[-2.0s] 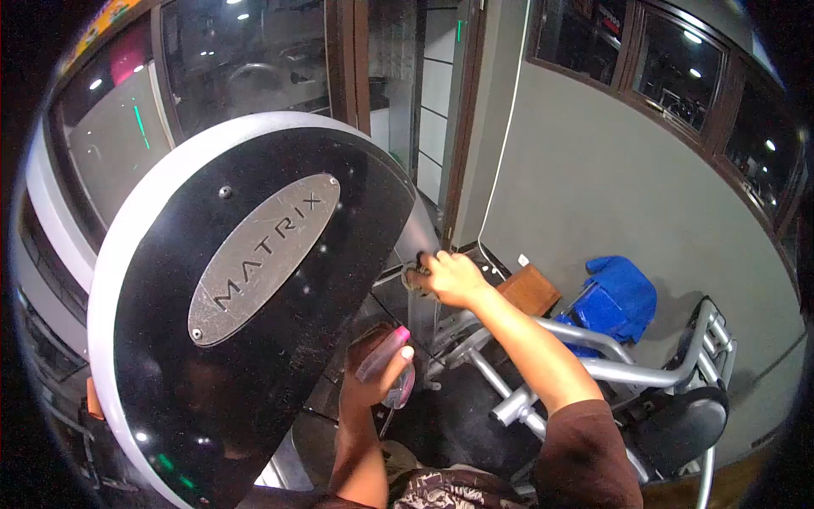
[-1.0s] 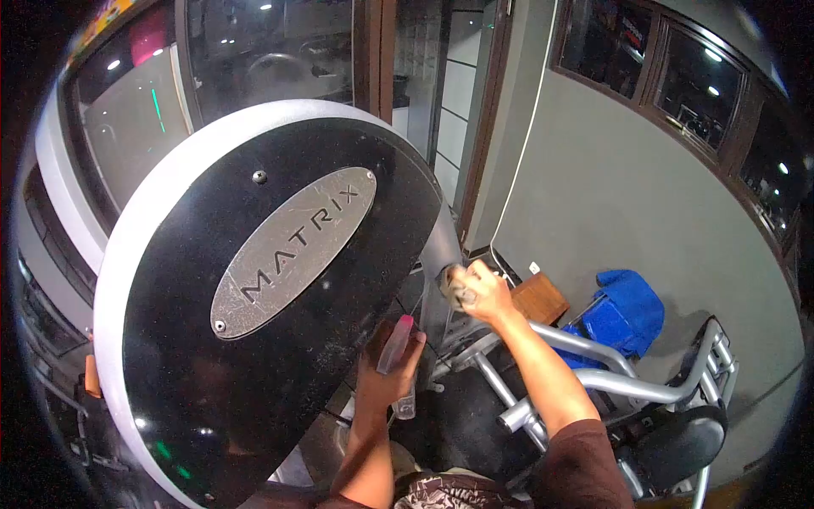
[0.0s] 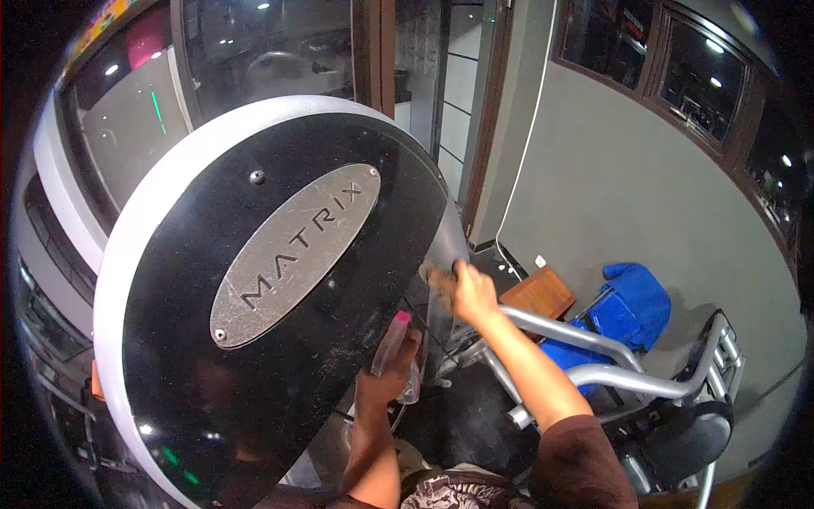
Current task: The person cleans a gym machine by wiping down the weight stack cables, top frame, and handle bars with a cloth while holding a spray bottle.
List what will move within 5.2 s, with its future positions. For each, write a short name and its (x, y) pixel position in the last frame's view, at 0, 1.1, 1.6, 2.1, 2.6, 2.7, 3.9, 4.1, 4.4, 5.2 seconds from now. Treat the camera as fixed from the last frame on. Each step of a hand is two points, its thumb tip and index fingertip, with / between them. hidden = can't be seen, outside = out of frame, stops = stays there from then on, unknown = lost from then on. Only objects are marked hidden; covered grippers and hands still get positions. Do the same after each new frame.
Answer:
clear spray bottle with pink nozzle: (394, 351) (395, 351) (390, 351) (390, 351) (391, 351) (392, 352) (399, 361) (402, 361) stops
beige cleaning cloth: (440, 282) (454, 253) (468, 261) (461, 299) (458, 316) (462, 307) (469, 265) (460, 218) (463, 224) (475, 274)
right hand: (448, 291)/(433, 273) (460, 258)/(471, 234) (473, 256)/(482, 249) (470, 274)/(474, 276) (466, 299)/(470, 294) (470, 289)/(473, 285) (468, 227)/(467, 237) (461, 193)/(456, 192) (459, 211)/(459, 199) (472, 251)/(469, 248)

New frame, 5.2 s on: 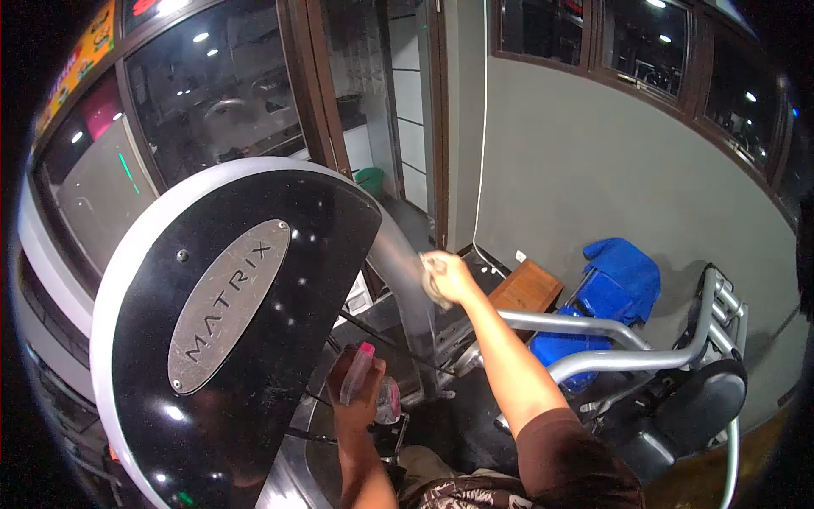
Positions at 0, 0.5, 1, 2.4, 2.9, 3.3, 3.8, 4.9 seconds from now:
clear spray bottle with pink nozzle: (364, 380) (360, 377) (370, 386) (347, 376) (332, 373) (335, 373) stops
beige cleaning cloth: (432, 285) (390, 228) (395, 251) (390, 253) (385, 259) (387, 259) (390, 248) (386, 265)
left hand: (379, 365)/(373, 366) (380, 362)/(373, 364) (386, 368)/(380, 371) (361, 359)/(356, 359) (348, 353)/(341, 348) (351, 352)/(342, 350) (358, 356)/(351, 354) (356, 356)/(348, 356)
right hand: (424, 263)/(422, 261) (396, 226)/(396, 216) (400, 257)/(390, 238) (395, 259)/(386, 244) (392, 263)/(381, 246) (395, 261)/(382, 244) (395, 259)/(386, 246) (395, 270)/(379, 258)

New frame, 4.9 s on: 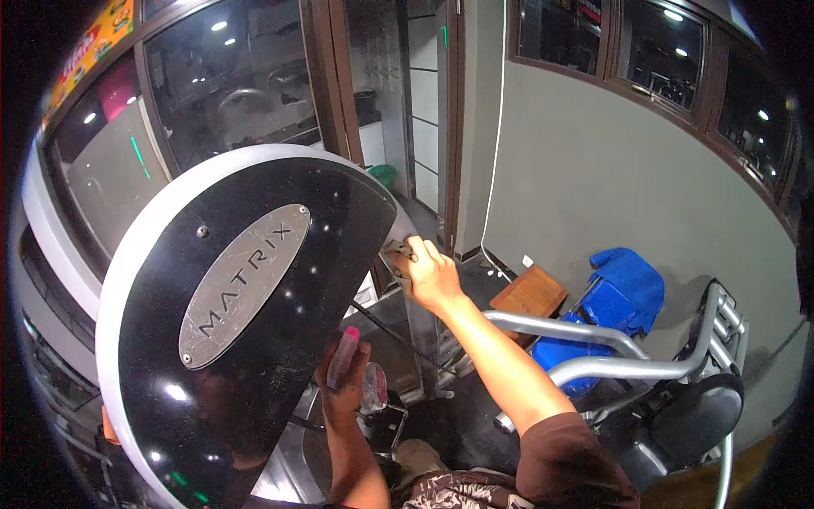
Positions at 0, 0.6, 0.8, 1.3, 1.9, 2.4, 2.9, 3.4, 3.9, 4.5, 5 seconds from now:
beige cleaning cloth: (399, 261) (384, 259) (416, 261) (410, 248) (399, 261) (429, 316) (417, 275) (422, 244) (437, 325) (438, 287) (435, 273)
left hand: (365, 349)/(357, 348) (356, 340)/(348, 339) (353, 342)/(346, 339) (363, 348)/(352, 336) (370, 352)/(358, 342) (366, 354)/(357, 351) (371, 350)/(363, 347) (375, 350)/(364, 346) (374, 353)/(369, 346) (380, 353)/(376, 352) (388, 352)/(380, 353)
right hand: (407, 267)/(393, 253) (383, 267)/(374, 257) (381, 272)/(378, 260) (379, 275)/(378, 269) (402, 272)/(399, 253) (426, 311)/(433, 300) (415, 277)/(422, 258) (420, 250)/(424, 239) (443, 304)/(441, 305) (437, 272)/(436, 266) (431, 252)/(432, 248)

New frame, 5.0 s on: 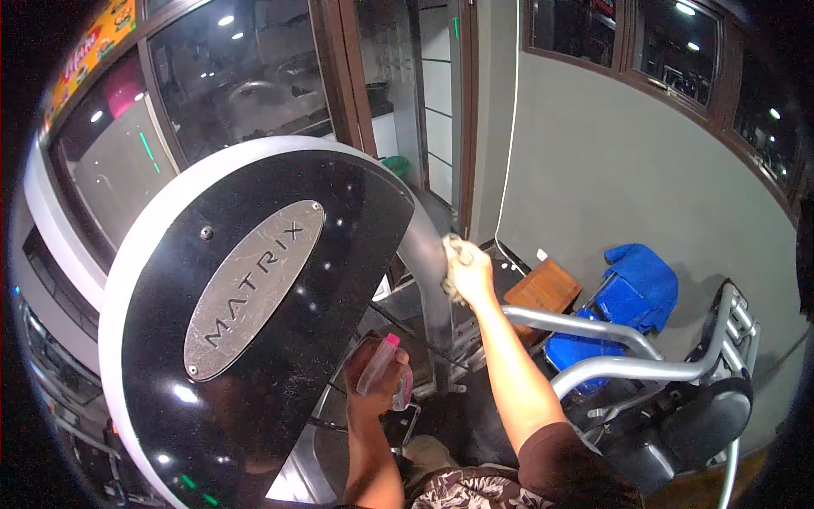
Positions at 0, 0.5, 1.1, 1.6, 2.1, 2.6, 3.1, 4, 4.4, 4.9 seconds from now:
clear spray bottle with pink nozzle: (382, 368) (385, 368) (384, 365) (388, 372) (392, 369) (389, 370) (393, 369) (381, 368) (372, 364) (364, 362)
beige cleaning cloth: (453, 270) (444, 249) (453, 251) (437, 212) (461, 263) (462, 314) (459, 312) (458, 315) (445, 300) (454, 325)
left hand: (406, 354)/(398, 356) (410, 354)/(399, 356) (407, 353)/(396, 355) (411, 360)/(404, 358) (413, 359)/(411, 355) (414, 360)/(406, 357) (416, 359)/(408, 358) (403, 360)/(398, 355) (389, 354)/(385, 344) (379, 352)/(373, 341)
right hand: (450, 249)/(450, 245) (440, 231)/(438, 230) (434, 223)/(438, 231) (410, 185)/(412, 190) (447, 248)/(445, 251) (462, 304)/(460, 307) (463, 298)/(461, 301) (462, 302)/(459, 303) (455, 279)/(456, 274) (461, 311)/(461, 313)

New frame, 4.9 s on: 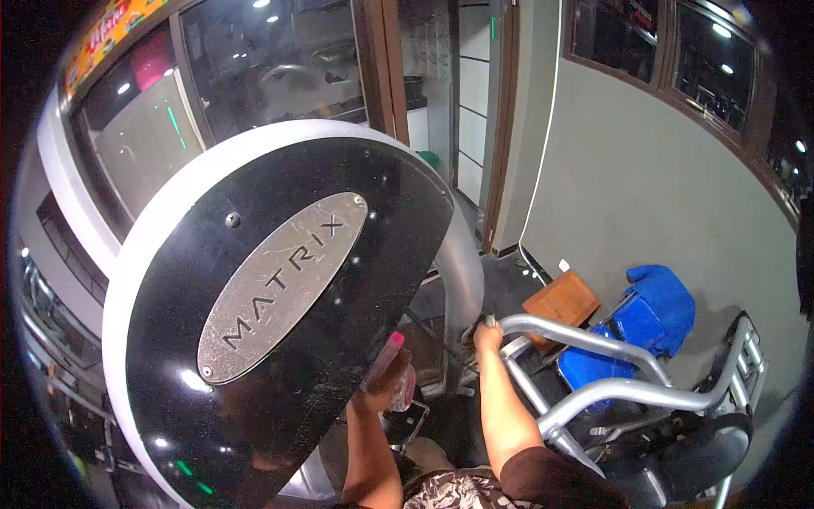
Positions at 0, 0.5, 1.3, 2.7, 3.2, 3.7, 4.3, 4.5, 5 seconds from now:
clear spray bottle with pink nozzle: (387, 365) (403, 365) (412, 360) (413, 361) (402, 385) (404, 380) (402, 367) (409, 369) (412, 373)
beige cleaning cloth: (476, 331) (477, 314) (475, 318) (456, 300) (455, 315) (462, 342) (453, 344) (454, 306) (455, 314)
left hand: (403, 356)/(398, 344) (413, 365)/(407, 351) (415, 366)/(409, 356) (415, 362)/(406, 356) (404, 365)/(393, 342) (399, 360)/(395, 346) (413, 370)/(404, 360) (419, 370)/(408, 361) (429, 376)/(420, 372)
right hand: (484, 318)/(484, 319) (482, 303)/(486, 303) (476, 310)/(482, 307) (459, 307)/(459, 292) (458, 321)/(447, 300) (469, 345)/(454, 333) (456, 344)/(451, 333) (457, 318)/(448, 295) (457, 320)/(448, 302)

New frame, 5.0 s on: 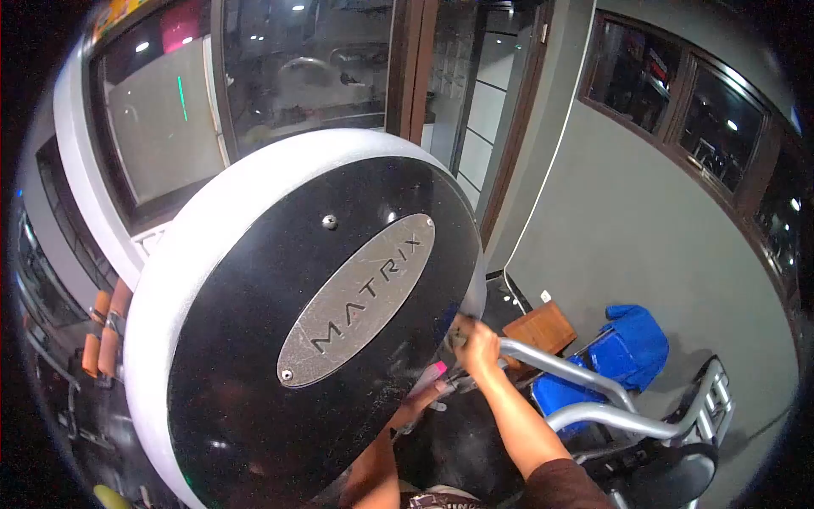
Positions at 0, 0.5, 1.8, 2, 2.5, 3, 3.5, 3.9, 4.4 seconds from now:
clear spray bottle with pink nozzle: (426, 382) (420, 388) (438, 405) (430, 402) (431, 396) (423, 392) (421, 393) (430, 395) (433, 401)
beige cleaning cloth: (458, 331) (451, 334) (473, 307) (462, 358) (465, 326) (485, 286) (473, 326) (471, 342) (478, 291)
left hand: (443, 386)/(432, 381) (447, 394)/(439, 381) (466, 417)/(464, 406) (459, 414)/(457, 403) (459, 407)/(455, 393) (450, 399)/(446, 385) (449, 402)/(443, 384) (458, 405)/(451, 392) (460, 410)/(456, 398)
right hand: (459, 337)/(452, 319) (453, 340)/(446, 321) (480, 323)/(472, 304) (473, 362)/(461, 350) (472, 331)/(466, 320) (486, 300)/(485, 278) (482, 324)/(481, 308) (474, 332)/(475, 335) (477, 288)/(488, 284)

